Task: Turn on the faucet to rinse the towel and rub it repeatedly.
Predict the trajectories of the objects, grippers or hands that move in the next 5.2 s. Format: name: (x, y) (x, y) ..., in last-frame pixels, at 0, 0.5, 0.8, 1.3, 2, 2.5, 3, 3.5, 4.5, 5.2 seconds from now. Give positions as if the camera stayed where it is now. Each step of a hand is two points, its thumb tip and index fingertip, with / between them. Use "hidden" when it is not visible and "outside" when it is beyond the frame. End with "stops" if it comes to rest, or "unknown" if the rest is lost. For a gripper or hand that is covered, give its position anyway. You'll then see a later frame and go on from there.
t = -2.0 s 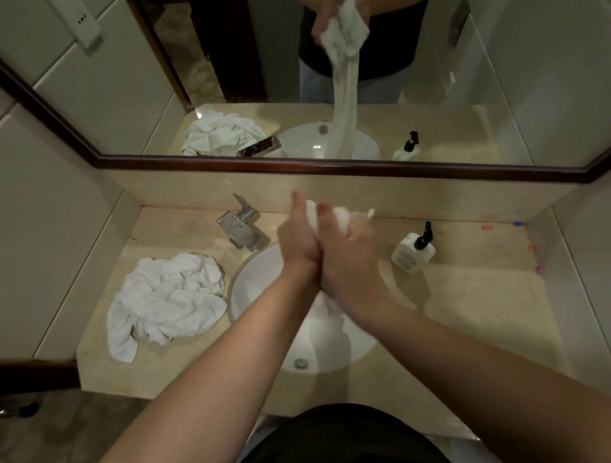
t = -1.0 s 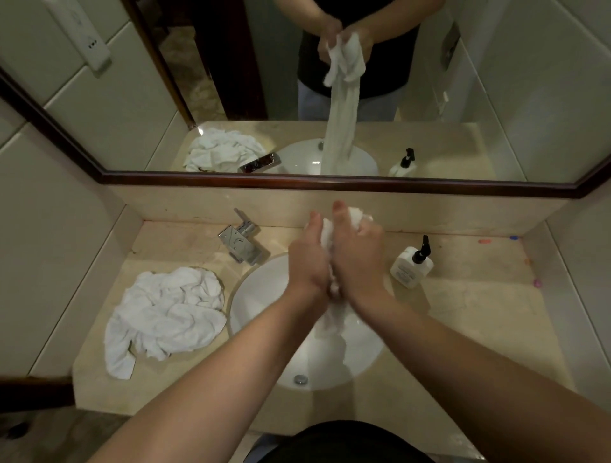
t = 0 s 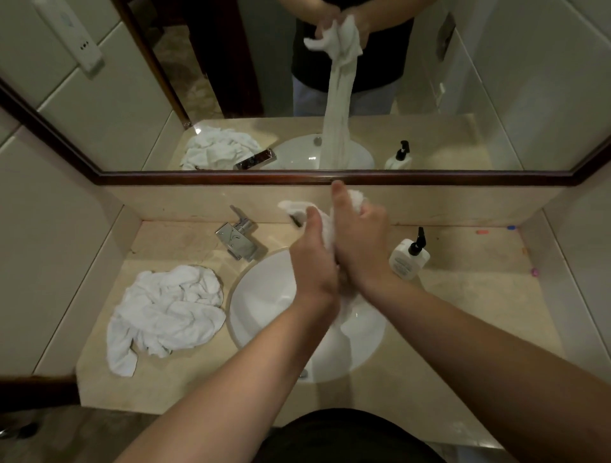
white towel with dark emblem: (343, 291) (321, 310) (333, 304) (283, 310) (242, 306) (216, 317) (198, 326) (191, 316) (207, 305) (181, 320)
left hand: (308, 207)/(342, 221) (297, 210)/(334, 230) (300, 205)/(339, 219) (276, 203)/(309, 225) (238, 209)/(274, 232) (216, 213)/(249, 239) (216, 222)/(239, 244) (220, 213)/(240, 241) (207, 214)/(238, 238) (206, 209)/(237, 237)
right hand: (331, 190)/(331, 232) (311, 201)/(322, 246) (316, 188)/(320, 233) (290, 196)/(287, 236) (251, 199)/(237, 240) (224, 210)/(211, 250) (210, 217)/(201, 262) (219, 214)/(204, 254) (219, 216)/(205, 258) (198, 219)/(194, 256)

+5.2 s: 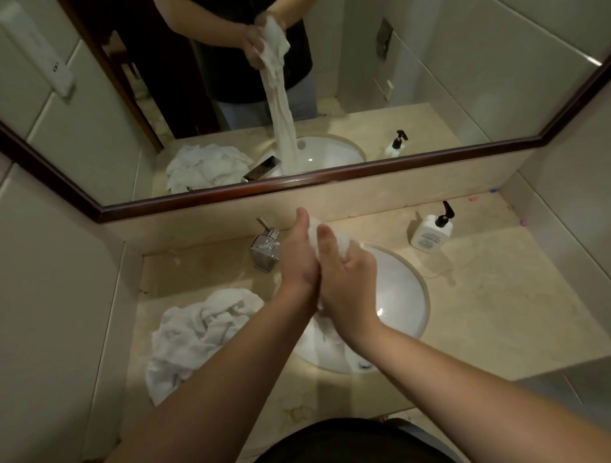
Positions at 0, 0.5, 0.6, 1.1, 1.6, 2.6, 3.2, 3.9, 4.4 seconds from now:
white towel with dark emblem: (323, 323) (351, 296) (357, 296) (357, 299) (352, 305) (351, 306) (354, 273) (374, 284) (407, 265)
left hand: (312, 209)/(338, 233) (315, 229)/(329, 243) (322, 238)/(321, 251) (342, 287)/(334, 284) (342, 293)/(332, 299) (330, 291)/(319, 302) (330, 228)/(335, 242) (364, 208)/(375, 225) (375, 201)/(395, 221)
right hand: (330, 216)/(319, 257) (391, 226)/(383, 250) (382, 250)/(382, 259) (376, 284)/(380, 279) (364, 288)/(375, 289) (372, 296)/(374, 305) (387, 225)/(374, 237) (391, 189)/(377, 215) (402, 182)/(399, 210)

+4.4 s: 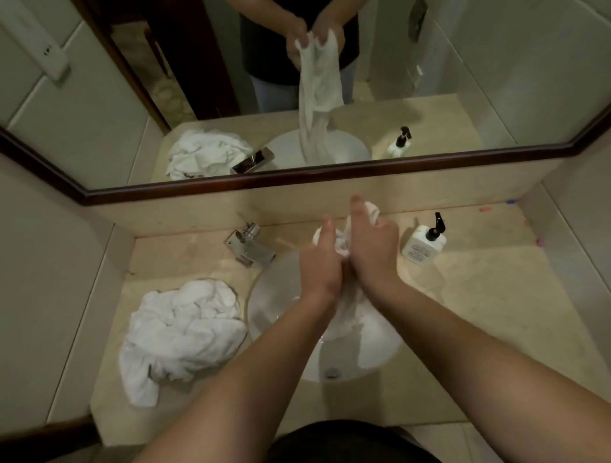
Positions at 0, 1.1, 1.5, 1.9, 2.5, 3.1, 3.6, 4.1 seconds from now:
white towel with dark emblem: (348, 291) (369, 294) (369, 292) (355, 311) (347, 320) (345, 317) (361, 317) (379, 300)
left hand: (326, 215)/(347, 239) (329, 206)/(353, 242) (350, 208)/(372, 227) (318, 209)/(337, 230) (319, 213)/(339, 230) (320, 206)/(342, 233) (330, 201)/(350, 226) (341, 212)/(358, 232)
right hand: (353, 198)/(344, 229) (364, 192)/(357, 220) (369, 178)/(369, 217) (346, 208)/(349, 246) (342, 210)/(343, 246) (342, 214)/(339, 248) (355, 202)/(354, 231) (364, 195)/(361, 227)

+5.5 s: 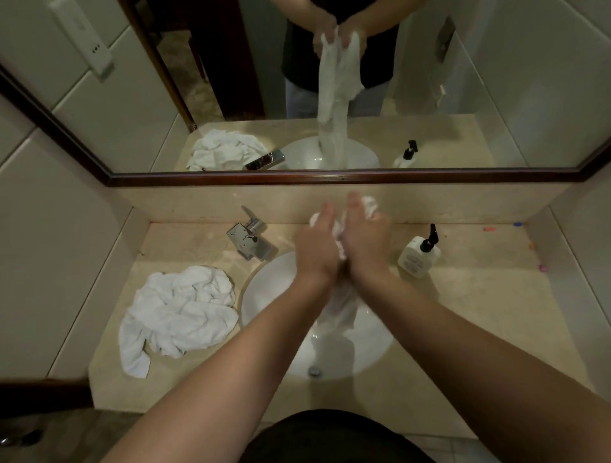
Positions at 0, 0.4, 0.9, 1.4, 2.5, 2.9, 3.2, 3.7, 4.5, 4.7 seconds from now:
white towel with dark emblem: (343, 288) (344, 291) (350, 280) (331, 304) (333, 317) (339, 290) (344, 287) (343, 293) (339, 289) (333, 288)
left hand: (326, 198)/(341, 219) (324, 198)/(343, 221) (324, 201)/(351, 219) (313, 193)/(342, 219) (315, 206)/(345, 228) (316, 201)/(345, 226) (321, 186)/(342, 215) (331, 195)/(348, 221) (311, 220)/(328, 237) (281, 232)/(284, 246)
right hand: (348, 193)/(341, 221) (358, 182)/(347, 210) (350, 173)/(342, 208) (329, 194)/(330, 235) (333, 205)/(333, 243) (338, 186)/(334, 226) (343, 182)/(337, 218) (355, 190)/(349, 222) (352, 201)/(350, 231) (368, 221)/(357, 252)

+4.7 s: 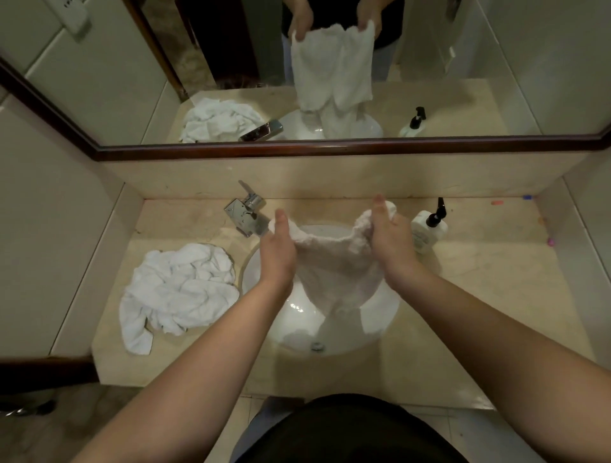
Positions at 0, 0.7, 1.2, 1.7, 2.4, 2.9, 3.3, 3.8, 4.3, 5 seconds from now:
white towel with dark emblem: (336, 265) (324, 275) (325, 277) (321, 278) (326, 276) (330, 258) (348, 209) (342, 240) (340, 236) (332, 234)
left hand: (281, 207)/(284, 222) (303, 262)/(289, 259) (309, 258)/(303, 255) (309, 276)/(305, 278) (292, 259)/(294, 275) (287, 224)/(288, 249) (296, 168)/(320, 177) (326, 184)/(348, 204) (329, 179)/(342, 198) (325, 166)/(339, 191)
right hand: (375, 194)/(362, 227) (349, 264)/(353, 259) (337, 256)/(345, 256) (333, 270)/(338, 277) (354, 256)/(353, 272) (364, 226)/(364, 226) (375, 155)/(358, 167) (358, 170)/(350, 190) (358, 160)/(349, 196) (345, 168)/(335, 200)

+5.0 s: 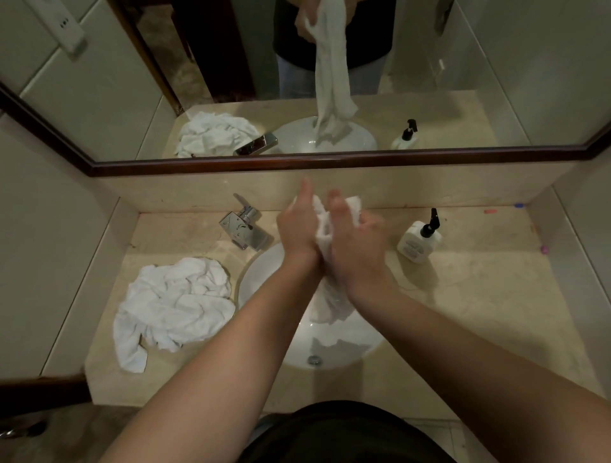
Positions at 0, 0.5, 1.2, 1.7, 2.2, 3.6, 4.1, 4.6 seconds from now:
white towel with dark emblem: (326, 250) (361, 241) (346, 242) (351, 239) (358, 253) (340, 252) (316, 246) (327, 241)
left hand: (318, 183)/(332, 207) (345, 179)/(363, 202) (311, 154)/(317, 200) (323, 164)/(339, 206) (338, 183)/(360, 209) (318, 190)/(338, 214) (311, 194)/(326, 215) (311, 188)/(329, 207)
right hand: (337, 185)/(328, 217) (374, 158)/(360, 194) (392, 143)/(390, 192) (355, 154)/(352, 201) (364, 164)/(354, 202) (348, 180)/(336, 211) (341, 186)/(329, 219) (345, 177)/(338, 215)

